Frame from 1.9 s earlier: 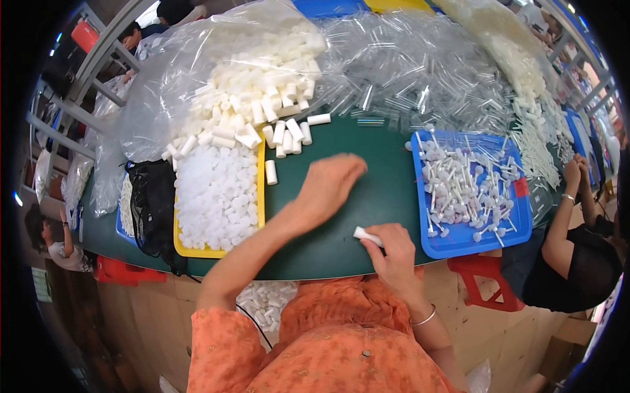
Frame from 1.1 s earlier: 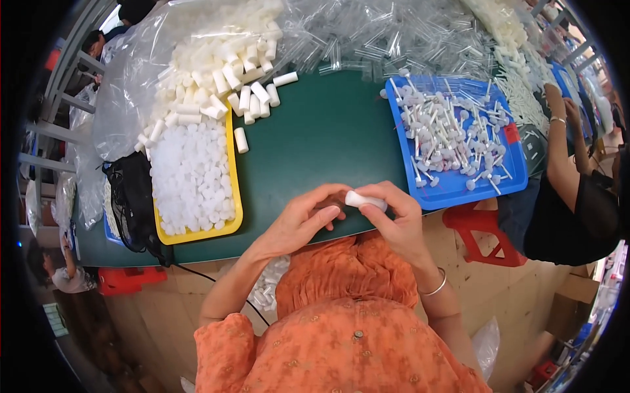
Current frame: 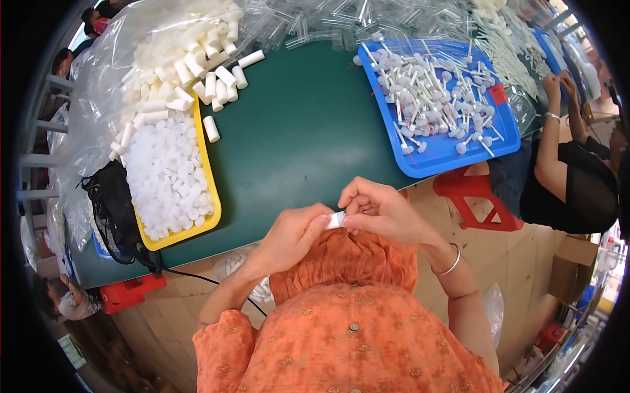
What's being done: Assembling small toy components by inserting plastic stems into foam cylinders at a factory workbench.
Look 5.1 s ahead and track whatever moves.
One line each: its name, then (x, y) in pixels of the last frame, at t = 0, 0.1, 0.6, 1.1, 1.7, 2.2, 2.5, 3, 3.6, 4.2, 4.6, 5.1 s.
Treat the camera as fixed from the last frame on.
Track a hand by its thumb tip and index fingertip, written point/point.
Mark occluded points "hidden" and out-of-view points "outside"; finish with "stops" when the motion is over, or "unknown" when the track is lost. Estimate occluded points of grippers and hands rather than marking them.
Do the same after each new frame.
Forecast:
white foam cylinder: (334, 220) (336, 228) (358, 218) (365, 219) (360, 223) (357, 230) (359, 240) (363, 247) hidden hidden hidden hidden
left hand: (326, 219)/(333, 221) (330, 225)/(334, 226) (358, 216)/(362, 210) (353, 208)/(368, 211) (348, 208)/(363, 211) (346, 218)/(359, 214) (350, 226)/(362, 224) (358, 233)/(369, 238) (258, 277)/(260, 276) (229, 189)/(226, 187) (209, 140)/(201, 131) (198, 136)/(199, 126)
right hand: (345, 219)/(347, 209) (345, 228)/(346, 217) (363, 226)/(349, 219) (375, 205)/(361, 222) (367, 211)/(354, 226) (367, 229)/(360, 226) (363, 257)/(366, 218) (362, 260)/(371, 228) (445, 150)/(444, 137) (440, 148)/(444, 139) (427, 151)/(430, 139) (419, 150)/(422, 137)

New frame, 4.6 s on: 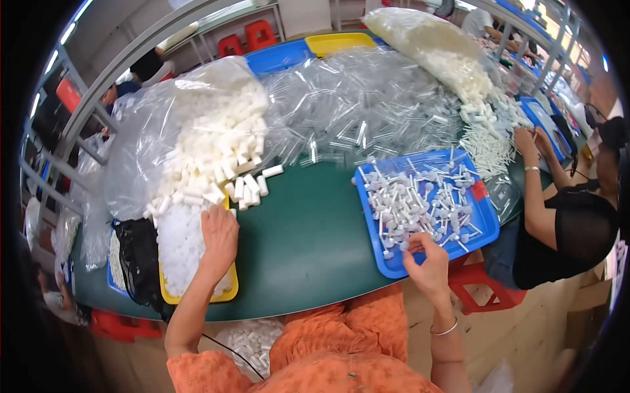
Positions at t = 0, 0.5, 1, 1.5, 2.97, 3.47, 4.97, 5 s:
white foam cylinder: hidden hidden hidden (356, 281) (347, 282) (323, 287) (326, 267) (325, 266)
white plastic stem with round cap: hidden hidden (422, 239) (364, 284) (359, 285) hidden hidden hidden
left hand: (235, 228)/(230, 219) (225, 221)/(227, 213) (222, 213)/(216, 210) (357, 290)/(345, 288) (341, 285)/(349, 268) (322, 163)/(334, 151) (352, 127)/(356, 118) (349, 128)/(352, 118)
right hand: (409, 252)/(412, 241) (403, 252)/(405, 240) (421, 254)/(424, 240) (379, 285)/(375, 272) (362, 289)/(365, 280) (330, 294)/(330, 286) (324, 276)/(328, 266) (323, 274)/(327, 263)

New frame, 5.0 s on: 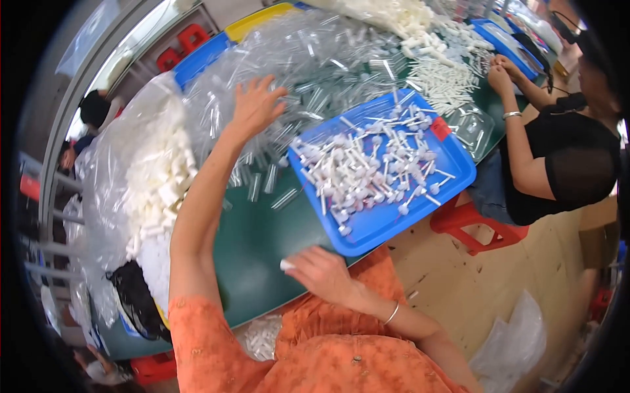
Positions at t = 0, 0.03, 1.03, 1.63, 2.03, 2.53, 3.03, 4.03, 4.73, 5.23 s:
white foam cylinder: (287, 264) (286, 263) (311, 255) (315, 268) (319, 282) (325, 288) (328, 291) (334, 296) stops
clear plastic tube: hidden hidden (291, 254) (294, 276) (303, 286) hidden hidden hidden hidden hidden
left hand: (279, 107)/(280, 95) (275, 108)/(277, 97) (294, 257)/(299, 245) (302, 280)/(310, 263) (313, 288)/(314, 277) (319, 294)/(323, 294) (321, 302)/(326, 314) (325, 289)/(340, 285) (321, 288)/(336, 281) (320, 285)/(336, 280)
right hand: (289, 273)/(288, 263) (287, 271)/(287, 260) (313, 257)/(307, 249) (321, 271)/(313, 262) (324, 287)/(312, 274) (332, 291)/(327, 283) (350, 301)/(349, 294) (341, 289)/(329, 301) (339, 287)/(330, 303) (335, 285)/(326, 300)

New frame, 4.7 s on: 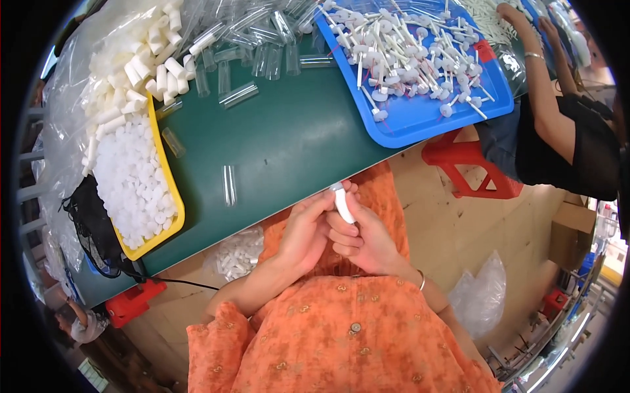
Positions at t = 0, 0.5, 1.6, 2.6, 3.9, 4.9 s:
white foam cylinder: (344, 205) (342, 203) (329, 202) (334, 236) (336, 211) (343, 210)
left hand: (330, 191)/(348, 184) (328, 187)/(347, 182) (317, 186)/(332, 180) (330, 227)/(343, 217) (332, 204)/(339, 197) (333, 201)/(343, 192)
right hand: (352, 192)/(341, 212) (348, 188)/(336, 208) (334, 187)/(329, 211) (336, 250)/(333, 211) (360, 213)/(351, 207) (353, 202)/(343, 206)

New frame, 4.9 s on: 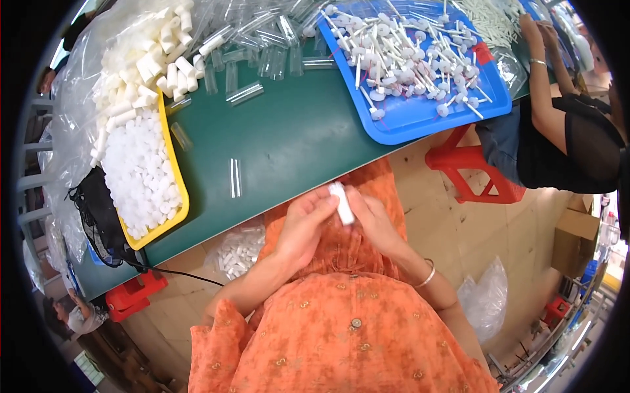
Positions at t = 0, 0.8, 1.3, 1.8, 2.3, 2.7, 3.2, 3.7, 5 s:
white foam cylinder: (342, 204) (344, 230) hidden hidden hidden hidden hidden hidden hidden
white foam cylinder: hidden hidden hidden hidden hidden (236, 72) (305, 165) (294, 173) (313, 175)
white plastic stem with round cap: hidden hidden hidden (409, 101) (385, 127) (375, 145) (313, 153) (309, 170) hidden
clear plastic tube: (235, 178) (235, 178) (235, 178) (237, 163) (196, 104) stops
clear plastic tube: (181, 136) (181, 136) (181, 136) (181, 136) (181, 136) (181, 136) (181, 136) (181, 136) (202, 135)
left hand: (331, 195)/(342, 188) (336, 217)/(352, 214) (239, 263)/(234, 255) (244, 176)/(230, 164) (188, 77)/(180, 82) (237, 88)/(232, 85) (290, 175)/(293, 158) (290, 186)/(292, 159) (191, 147)/(195, 138)
right hand: (351, 197)/(342, 201) (342, 246)/(345, 204) (395, 112)/(401, 108) (418, 118)/(426, 102) (400, 140)/(405, 118) (388, 143)/(386, 127) (337, 145)/(324, 142) (314, 176)/(315, 157) (317, 182)/(313, 167)

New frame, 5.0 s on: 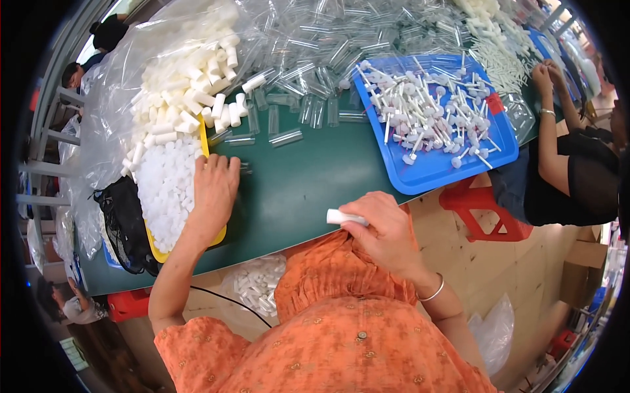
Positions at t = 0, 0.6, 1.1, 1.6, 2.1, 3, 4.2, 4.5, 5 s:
white foam cylinder: (345, 217) (354, 215) (344, 228) (344, 253) (355, 236) (363, 240) (292, 276) hidden hidden
clear plastic tube: (242, 168) (339, 225) (321, 232) hidden hidden hidden hidden hidden hidden
left hand: (230, 177)/(234, 169) (328, 234)/(342, 210) (330, 243)/(337, 227) (342, 254)/(344, 253) (352, 233)/(359, 234) (352, 228)/(366, 226) (294, 279)/(296, 274) (261, 278)/(261, 268) (246, 144)/(238, 137)
right hand: (348, 223)/(346, 211) (359, 217)/(355, 205) (361, 232)/(359, 216) (354, 255)/(355, 248) (358, 246)/(349, 244) (369, 227)/(362, 245) (395, 221)/(389, 200) (421, 165)/(406, 156) (444, 204)/(440, 187)

